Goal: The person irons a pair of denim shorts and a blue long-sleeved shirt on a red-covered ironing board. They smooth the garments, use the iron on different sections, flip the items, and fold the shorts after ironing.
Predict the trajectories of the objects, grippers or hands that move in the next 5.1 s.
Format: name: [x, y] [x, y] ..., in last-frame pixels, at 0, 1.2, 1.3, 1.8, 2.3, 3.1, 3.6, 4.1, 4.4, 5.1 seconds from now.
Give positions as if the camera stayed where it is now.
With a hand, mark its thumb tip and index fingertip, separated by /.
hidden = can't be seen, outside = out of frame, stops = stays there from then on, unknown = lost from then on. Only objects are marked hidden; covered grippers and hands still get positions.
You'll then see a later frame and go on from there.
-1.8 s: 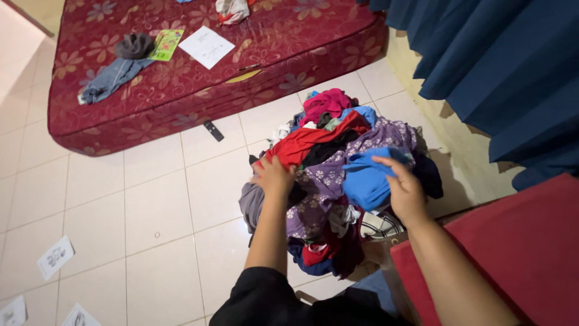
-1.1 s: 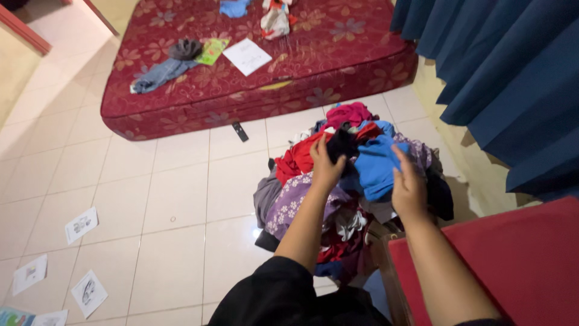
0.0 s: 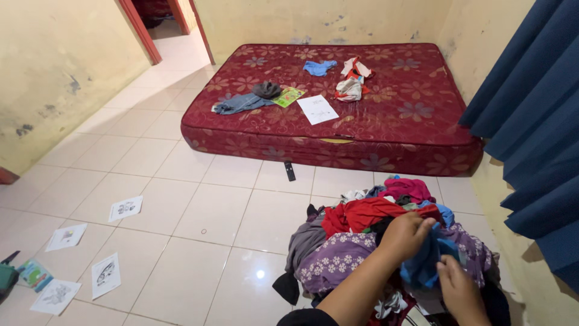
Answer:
blue long-sleeved shirt: [427, 258] [436, 247] [441, 249] outside hidden hidden hidden outside outside outside
left hand: [435, 222]/[424, 231] [451, 257]/[453, 250] [461, 254]/[462, 250] outside outside unknown
right hand: [441, 266]/[444, 260] [458, 260]/[463, 247] [462, 258]/[473, 246] outside unknown

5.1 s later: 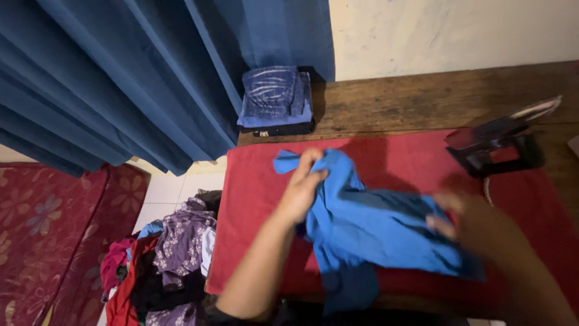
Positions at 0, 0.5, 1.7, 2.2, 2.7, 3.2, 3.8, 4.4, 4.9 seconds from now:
blue long-sleeved shirt: [371, 226] [323, 215] [311, 207] [320, 203] [318, 200] [309, 205] [300, 218] [296, 212] [297, 212]
clothes iron: [499, 142] [499, 142] [499, 142] [499, 142] [499, 142] [499, 142] [480, 126] [394, 172] [396, 175]
left hand: [327, 175]/[327, 161] [374, 174]/[414, 133] [329, 209]/[329, 176] [329, 202]/[335, 171] [322, 203]/[332, 165] [325, 199]/[330, 171] [299, 168]/[303, 159] [293, 167]/[290, 160] [290, 162]/[289, 159]
right hand: [429, 221]/[433, 203] [385, 181]/[372, 157] [430, 183]/[438, 166] [433, 186]/[428, 177] [411, 194]/[422, 162] [481, 172]/[510, 160] [495, 132]/[488, 122] [392, 158]/[398, 153] [395, 159]/[403, 156]

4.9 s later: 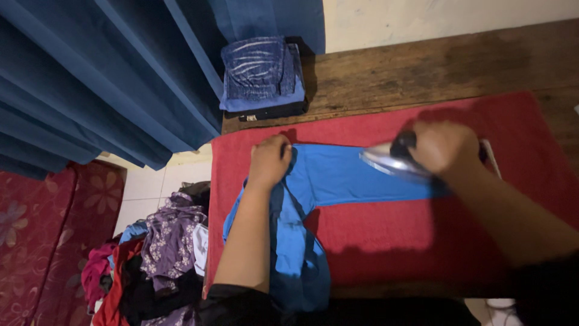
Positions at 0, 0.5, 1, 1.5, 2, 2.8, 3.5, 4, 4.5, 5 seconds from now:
clothes iron: [409, 158] [376, 157] [358, 161] [360, 165] [373, 187] [375, 175] [369, 181] [371, 195] [352, 145] [355, 150]
right hand: [408, 140]/[416, 136] [375, 147]/[378, 137] [359, 155]/[360, 141] [358, 153]/[362, 145] [375, 190]/[373, 172] [380, 170]/[382, 158] [374, 173]/[377, 162] [379, 196]/[374, 175] [350, 138]/[353, 129] [352, 134]/[357, 130]

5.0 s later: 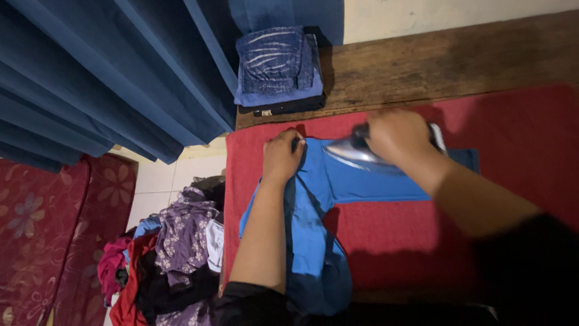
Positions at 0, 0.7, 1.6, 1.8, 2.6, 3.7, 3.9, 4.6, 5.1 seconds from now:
clothes iron: [373, 148] [460, 158] [459, 168] [456, 153] [448, 159] [373, 147] [372, 148] [380, 164] [391, 174]
left hand: [304, 142]/[299, 138] [314, 139]/[314, 128] [368, 175]/[373, 144] [360, 175]/[368, 146] [316, 142]/[313, 125] [304, 142]/[300, 138] stops
right hand: [369, 131]/[375, 126] [466, 146]/[476, 139] [460, 166]/[465, 154] [458, 140]/[463, 132] [444, 159]/[440, 133] [370, 131]/[371, 124] [368, 138]/[370, 125] [379, 154]/[377, 145] [391, 170]/[386, 156]

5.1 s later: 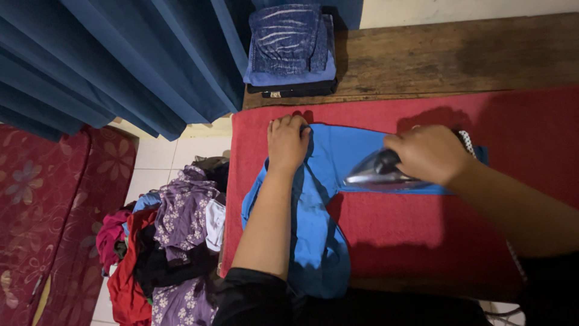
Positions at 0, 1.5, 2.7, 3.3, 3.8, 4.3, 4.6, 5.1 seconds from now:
blue long-sleeved shirt: [320, 190] [318, 188] [322, 170] [318, 183] [344, 197] [388, 203] [416, 204] [418, 203]
clothes iron: [394, 168] [521, 157] outside stops
left hand: [308, 130]/[304, 124] [355, 152]/[364, 130] [397, 173]/[413, 143] [293, 143]/[287, 128] [358, 149]/[361, 151] [357, 165]/[371, 149] [387, 167]/[388, 149] [392, 161]/[388, 158]
right hand: [396, 164]/[391, 149] [491, 143]/[505, 136] [578, 129]/outside [474, 145]/[483, 141] [483, 146]/[490, 143] [467, 136]/[461, 137] [522, 122]/[510, 120] [515, 128]/[535, 121]

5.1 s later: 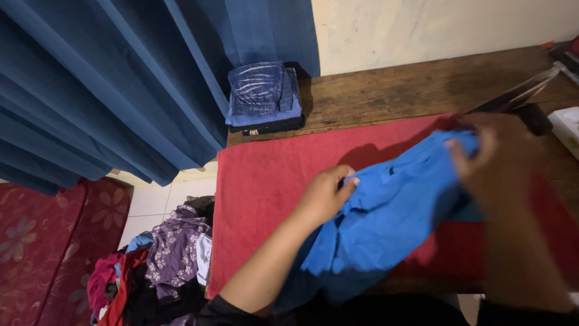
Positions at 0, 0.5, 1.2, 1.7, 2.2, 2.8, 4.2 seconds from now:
blue long-sleeved shirt: [385, 217] [377, 229] [457, 186] [437, 172] [416, 191] [430, 190] [443, 212]
clothes iron: [511, 104] [511, 104] [511, 104] [511, 104] [511, 104] [511, 104] [522, 71]
left hand: [356, 182]/[353, 180] [362, 190]/[356, 180] [347, 199]/[346, 199] [268, 167]/[278, 166] [269, 172]/[264, 175] [267, 179]/[252, 175] [359, 174]/[365, 157]
right hand: [448, 144]/[464, 137] [382, 176]/[388, 171] outside/[575, 112] [482, 105]/[509, 92] [411, 146]/[417, 131] [375, 171]/[376, 146] [547, 75]/[560, 62]

